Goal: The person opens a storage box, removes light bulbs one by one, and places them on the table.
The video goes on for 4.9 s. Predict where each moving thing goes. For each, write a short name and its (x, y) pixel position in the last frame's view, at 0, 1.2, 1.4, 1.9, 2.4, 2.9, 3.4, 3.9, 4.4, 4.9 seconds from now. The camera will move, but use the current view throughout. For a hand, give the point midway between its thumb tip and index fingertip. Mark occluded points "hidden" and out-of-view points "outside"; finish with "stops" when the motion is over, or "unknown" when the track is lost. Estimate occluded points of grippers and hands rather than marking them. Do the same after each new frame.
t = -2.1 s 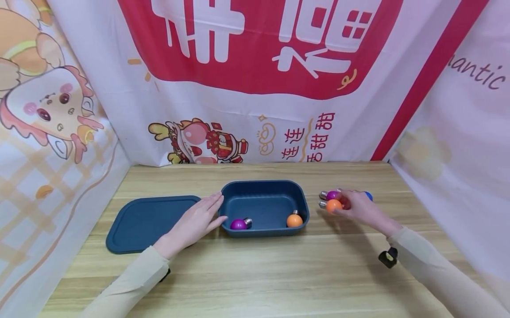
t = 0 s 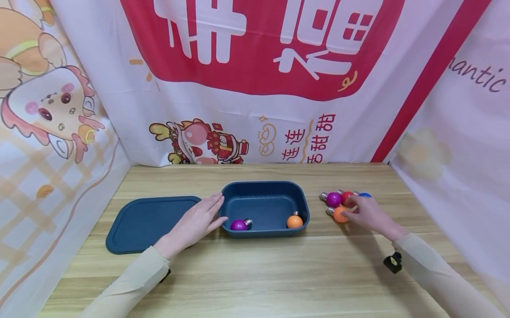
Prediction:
right hand: (338, 210) (315, 200) (308, 199) (287, 202) (266, 209) (253, 215) (244, 217) (237, 221) (233, 223) (232, 222)

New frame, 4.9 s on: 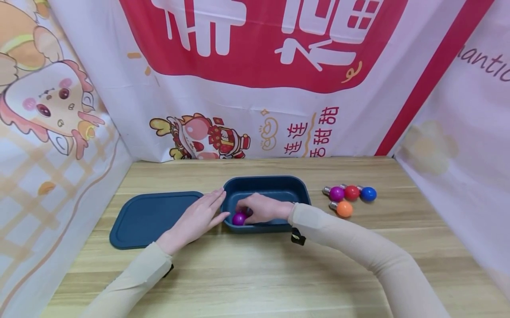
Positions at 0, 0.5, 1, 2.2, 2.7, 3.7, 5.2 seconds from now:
purple light bulb: (239, 218) (250, 209) (268, 195) (327, 188) (350, 191) (363, 205) (360, 208)
right hand: (234, 218) (245, 209) (263, 195) (322, 189) (345, 191) (358, 204) (355, 206)

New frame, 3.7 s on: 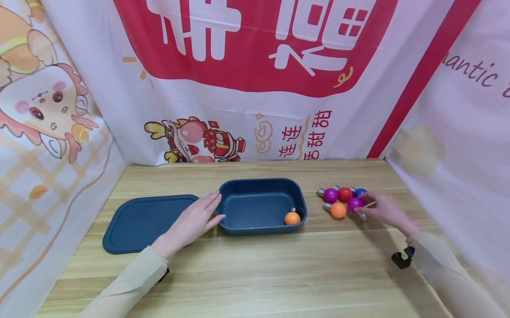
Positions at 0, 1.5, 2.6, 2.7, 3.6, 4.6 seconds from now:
right hand: (351, 205) (348, 207) (352, 204) (352, 203) (341, 191) (294, 202)

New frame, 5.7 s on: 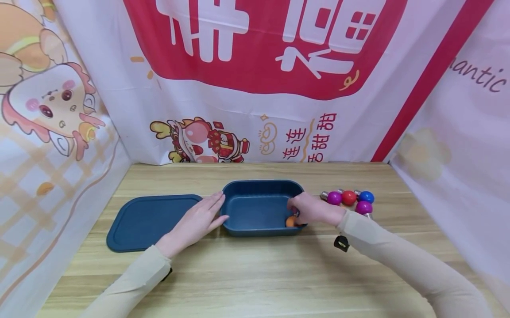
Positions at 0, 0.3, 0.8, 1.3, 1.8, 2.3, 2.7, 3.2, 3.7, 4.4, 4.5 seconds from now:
orange light bulb: (291, 222) (287, 222) (284, 221) (278, 218) (279, 218) (286, 203) (314, 188) (349, 191) (373, 194) (383, 207) (383, 208)
right hand: (287, 216) (283, 217) (282, 215) (274, 215) (273, 217) (281, 203) (306, 189) (343, 190) (367, 194) (377, 206) (377, 207)

